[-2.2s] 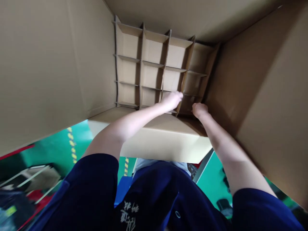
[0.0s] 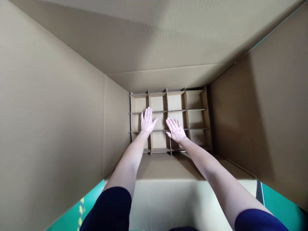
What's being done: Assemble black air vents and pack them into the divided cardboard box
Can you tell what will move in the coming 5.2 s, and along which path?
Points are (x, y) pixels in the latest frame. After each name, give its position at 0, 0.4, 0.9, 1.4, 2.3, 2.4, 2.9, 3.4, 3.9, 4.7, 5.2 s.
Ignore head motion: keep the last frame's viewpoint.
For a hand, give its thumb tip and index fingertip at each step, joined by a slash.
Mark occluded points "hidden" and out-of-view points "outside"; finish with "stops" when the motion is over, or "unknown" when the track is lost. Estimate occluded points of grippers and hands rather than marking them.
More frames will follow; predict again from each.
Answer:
cardboard grid divider: (167, 121) (167, 121) (164, 120) outside stops
left hand: (156, 118)/(150, 109) (160, 124)/(154, 113) (176, 140)/(173, 127) outside outside outside unknown
right hand: (167, 132)/(166, 121) (176, 141)/(177, 130) outside/(222, 227) outside outside outside unknown

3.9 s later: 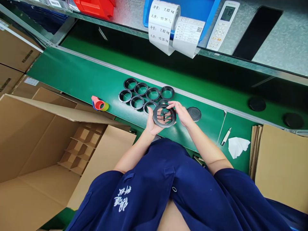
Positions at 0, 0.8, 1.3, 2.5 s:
assembled black air vent: (194, 114) (194, 114) (194, 114) (144, 130)
black louvered vent cover: (165, 115) (162, 114) (166, 115) (90, 145)
black vent base ring: (163, 106) (163, 106) (163, 106) (92, 145)
left hand: (149, 106)/(167, 106) (148, 112)/(159, 115) (149, 125)/(151, 127) (94, 150)/(70, 147)
right hand: (175, 104)/(166, 110) (156, 122)/(160, 105) (160, 116)/(165, 105) (146, 136)/(140, 119)

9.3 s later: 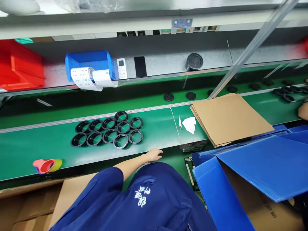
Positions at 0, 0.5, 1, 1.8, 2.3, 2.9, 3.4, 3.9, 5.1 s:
black louvered vent cover: (168, 97) (168, 97) (168, 97) (129, 117) (128, 126) (132, 128) (127, 128) (160, 114) (168, 113)
left hand: (161, 157)/(163, 154) (132, 147)/(135, 146) (126, 142)/(127, 143) (118, 109)/(122, 108) (107, 116)/(118, 112) (114, 119)/(128, 119) (115, 122)/(126, 120) (135, 123)/(140, 125) (138, 125)/(139, 125)

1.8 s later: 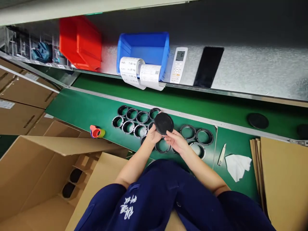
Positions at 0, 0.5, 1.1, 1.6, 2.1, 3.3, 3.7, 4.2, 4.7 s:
black louvered vent cover: (164, 123) (159, 134) (163, 141) (157, 141) (199, 131) (211, 134) stops
black louvered vent cover: (258, 121) (258, 121) (258, 121) (258, 121) (258, 121) hidden (169, 134) (164, 145) (164, 145)
left hand: (156, 121)/(160, 116) (143, 127)/(155, 128) (148, 135)/(163, 140) (149, 136)/(161, 137) (169, 143)/(173, 142) (170, 140)/(171, 138) (164, 127)/(169, 122) (154, 140)/(164, 132) (157, 137)/(166, 137)
right hand: (167, 131)/(168, 132) (156, 141)/(156, 134) (171, 150)/(164, 142) (157, 159)/(157, 142) (190, 138)/(204, 127) unknown

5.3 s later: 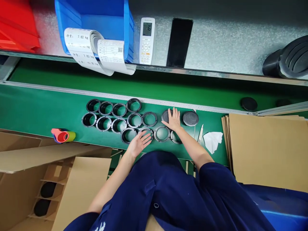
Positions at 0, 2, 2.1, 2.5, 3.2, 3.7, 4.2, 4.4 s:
black louvered vent cover: (249, 104) hidden hidden (149, 123) (127, 138) (137, 140) (140, 136) (139, 136)
left hand: (142, 132)/(147, 131) (159, 117)/(158, 114) (157, 121)/(154, 118) (137, 111)/(147, 106) (103, 140)/(125, 129) (111, 137)/(138, 134) (120, 130)/(140, 130) (129, 131)/(142, 131)
right hand: (163, 120)/(169, 108) (235, 90)/(235, 93) (222, 88)/(223, 93) (160, 122)/(161, 123) (127, 148)/(125, 143) (137, 141)/(132, 138) (136, 146)/(135, 133) (131, 156)/(133, 137)

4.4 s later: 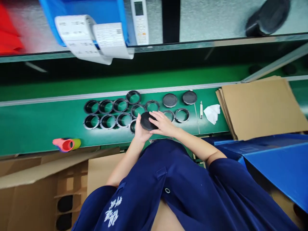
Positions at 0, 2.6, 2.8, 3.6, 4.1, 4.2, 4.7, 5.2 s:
black louvered vent cover: (149, 121) (184, 115) stops
black louvered vent cover: hidden hidden (187, 82) (145, 115) (146, 116) (147, 116) (166, 118) (167, 117)
right hand: (149, 135)/(146, 120) (216, 61)/(216, 65) (194, 81)/(194, 83) (156, 109)/(148, 110) (162, 104)/(150, 106) (153, 121)/(146, 112) (162, 126)/(163, 109) (162, 119)/(162, 110)

